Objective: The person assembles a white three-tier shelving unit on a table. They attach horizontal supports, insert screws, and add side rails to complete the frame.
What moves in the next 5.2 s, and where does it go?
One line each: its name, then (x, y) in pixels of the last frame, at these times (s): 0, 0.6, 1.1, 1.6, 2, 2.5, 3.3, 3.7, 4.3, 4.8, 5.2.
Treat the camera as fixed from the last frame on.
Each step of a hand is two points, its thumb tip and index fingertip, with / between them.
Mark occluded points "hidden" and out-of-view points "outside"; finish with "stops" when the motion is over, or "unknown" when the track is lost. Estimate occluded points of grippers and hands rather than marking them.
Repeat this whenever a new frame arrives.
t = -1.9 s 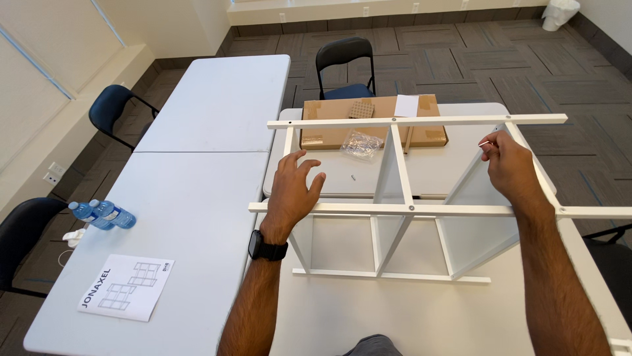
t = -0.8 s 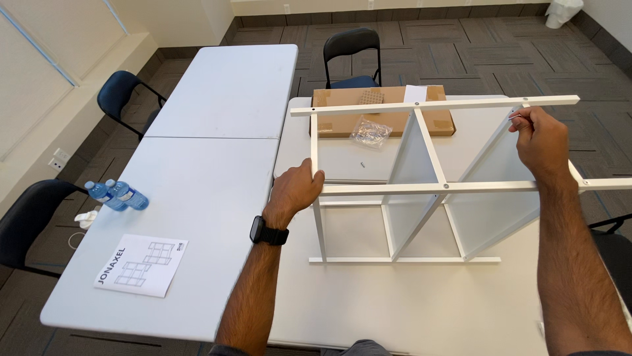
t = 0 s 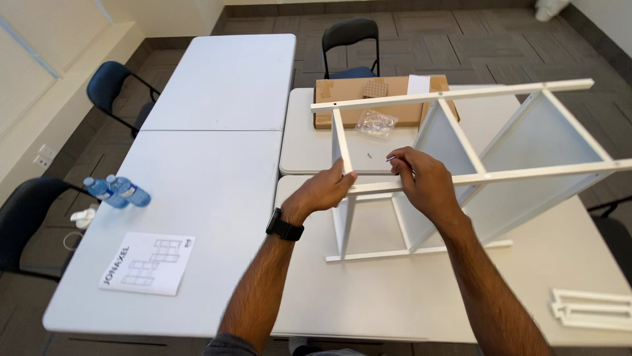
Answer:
white three-tier shelving unit: (439, 170) (426, 154) (427, 159) (442, 183) (465, 201) (479, 215) (486, 215) stops
small metal Allen key: (391, 158) (366, 152) (403, 157) (452, 180) (506, 208) (477, 251) (278, 229) (267, 218) (281, 183) (281, 178) (279, 176)
left hand: (351, 174)/(342, 164) (314, 165)/(322, 163) (343, 144)/(350, 153) (351, 167)/(361, 173) (374, 203)/(363, 211) (375, 216)/(376, 220) (279, 235)/(283, 233) (261, 218)/(267, 221) (274, 186)/(279, 190) (276, 180)/(281, 186) (273, 180)/(278, 184)
right hand: (393, 162)/(389, 159) (365, 153)/(367, 152) (400, 157)/(401, 161) (451, 181)/(444, 180) (504, 207)/(496, 209) (475, 253)/(473, 251) (275, 229)/(280, 225) (268, 211)/(272, 211) (358, 175)/(360, 170) (377, 176)/(380, 163) (375, 183)/(376, 182)

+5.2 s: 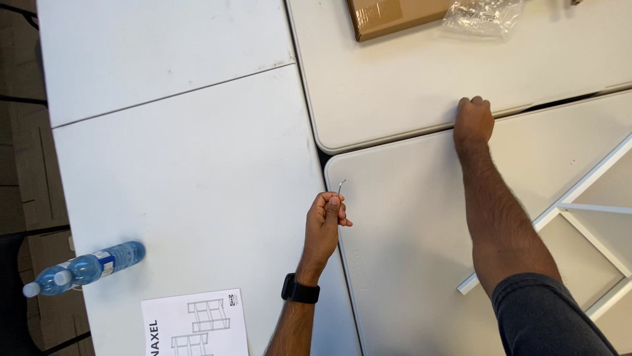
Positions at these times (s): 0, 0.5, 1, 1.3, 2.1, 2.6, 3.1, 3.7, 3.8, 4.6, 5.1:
white three-tier shelving unit: (588, 222) (588, 222) (588, 222) (588, 222) (588, 222) (588, 222) (588, 222) outside outside outside outside
small metal Allen key: (341, 187) (326, 235) (394, 330) outside outside outside outside outside outside outside hidden
left hand: (333, 198)/(342, 201) (323, 247)/(333, 247) (394, 351)/(402, 343) outside outside outside outside outside outside outside outside
right hand: (464, 113)/(465, 110) (379, 211)/(380, 199) outside outside outside outside outside outside outside outside unknown

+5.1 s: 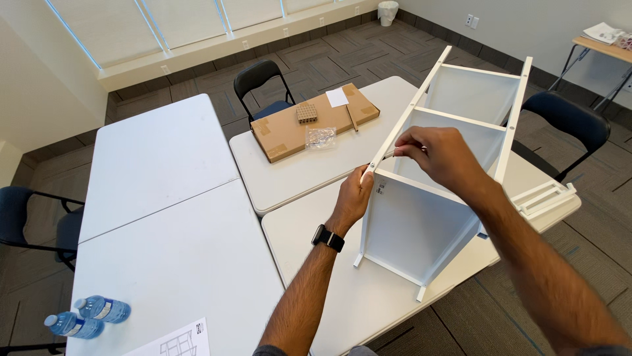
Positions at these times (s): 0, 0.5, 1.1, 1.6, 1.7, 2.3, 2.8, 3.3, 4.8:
white three-tier shelving unit: (444, 168) (450, 156) stops
small metal Allen key: (388, 156) (374, 161) (374, 161) (374, 161) (374, 161) (373, 161) (374, 161) hidden (370, 148)
right hand: (400, 152)/(400, 145) (377, 156)/(377, 154) (377, 157)/(378, 156) (378, 159)/(378, 157) (379, 159)/(378, 158) (380, 158)/(377, 159) (380, 157)/(378, 159) (379, 161)/(378, 164) (368, 158)/(369, 145)

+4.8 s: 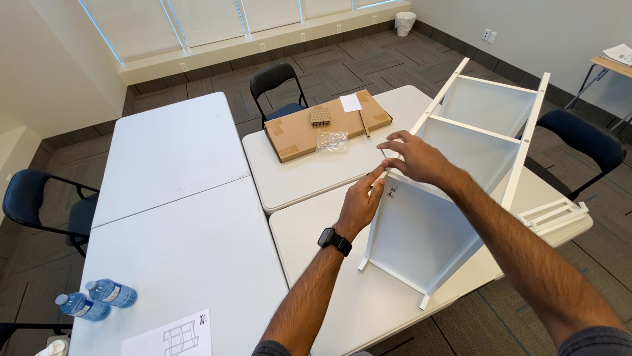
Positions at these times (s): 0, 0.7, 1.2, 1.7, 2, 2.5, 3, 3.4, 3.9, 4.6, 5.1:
small metal Allen key: (383, 153) (380, 160) (378, 165) (393, 166) (369, 170) (392, 165) (379, 150) (397, 165) (388, 159) (376, 154) (389, 173)
right hand: (381, 163)/(382, 150) (383, 171)/(401, 178) (375, 163)/(379, 167) (394, 169)/(407, 177) (370, 167)/(375, 172) (394, 167)/(411, 171) (374, 162)/(378, 161) (395, 171)/(408, 177) (381, 160)/(387, 156) (375, 163)/(377, 164) (379, 179)/(392, 182)

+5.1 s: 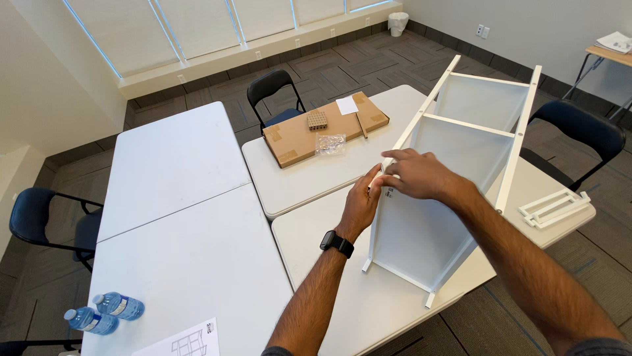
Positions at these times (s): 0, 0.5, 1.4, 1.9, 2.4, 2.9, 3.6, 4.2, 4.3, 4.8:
small metal Allen key: (385, 172) (387, 161) (363, 162) (365, 157) (366, 158) (377, 158) (379, 163) (379, 165) (377, 165) (384, 147)
right hand: (375, 179)/(389, 181) (382, 156)/(394, 160) (368, 164)/(372, 166) (384, 160)/(368, 165) (390, 172)/(369, 163) (390, 172)/(374, 157) (383, 167)/(376, 160) (387, 165)/(381, 164) (387, 164)/(381, 165) (394, 146)/(388, 147)

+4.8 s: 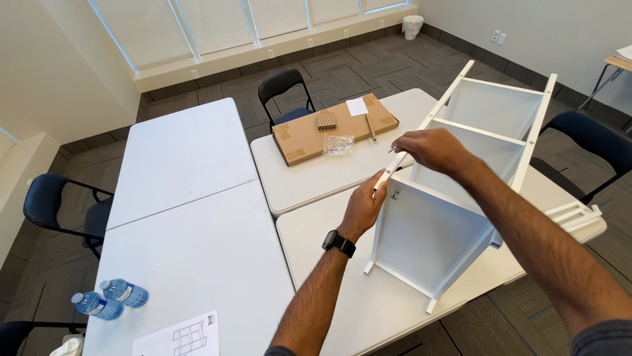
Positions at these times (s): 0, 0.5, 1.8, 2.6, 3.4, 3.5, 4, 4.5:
white three-tier shelving unit: (466, 168) (445, 172) (415, 158) (412, 150) (414, 148) (410, 151) (412, 138) (398, 148)
small metal Allen key: (392, 149) (507, 123) (458, 143) (459, 146) hidden hidden hidden hidden
left hand: (384, 182)/(385, 167) (348, 166)/(347, 159) (384, 171)/(362, 176) (380, 164)/(357, 176) (471, 149)/(459, 134) (478, 149)/(459, 144) (479, 122)/(451, 133) (424, 99)/(398, 114)
right hand: (402, 149)/(396, 150) (509, 126)/(507, 129) (460, 142)/(455, 140) (459, 141)/(453, 140) (459, 215)/(458, 217) (452, 218)/(452, 221) (453, 221)/(453, 233) (448, 188)/(440, 203)

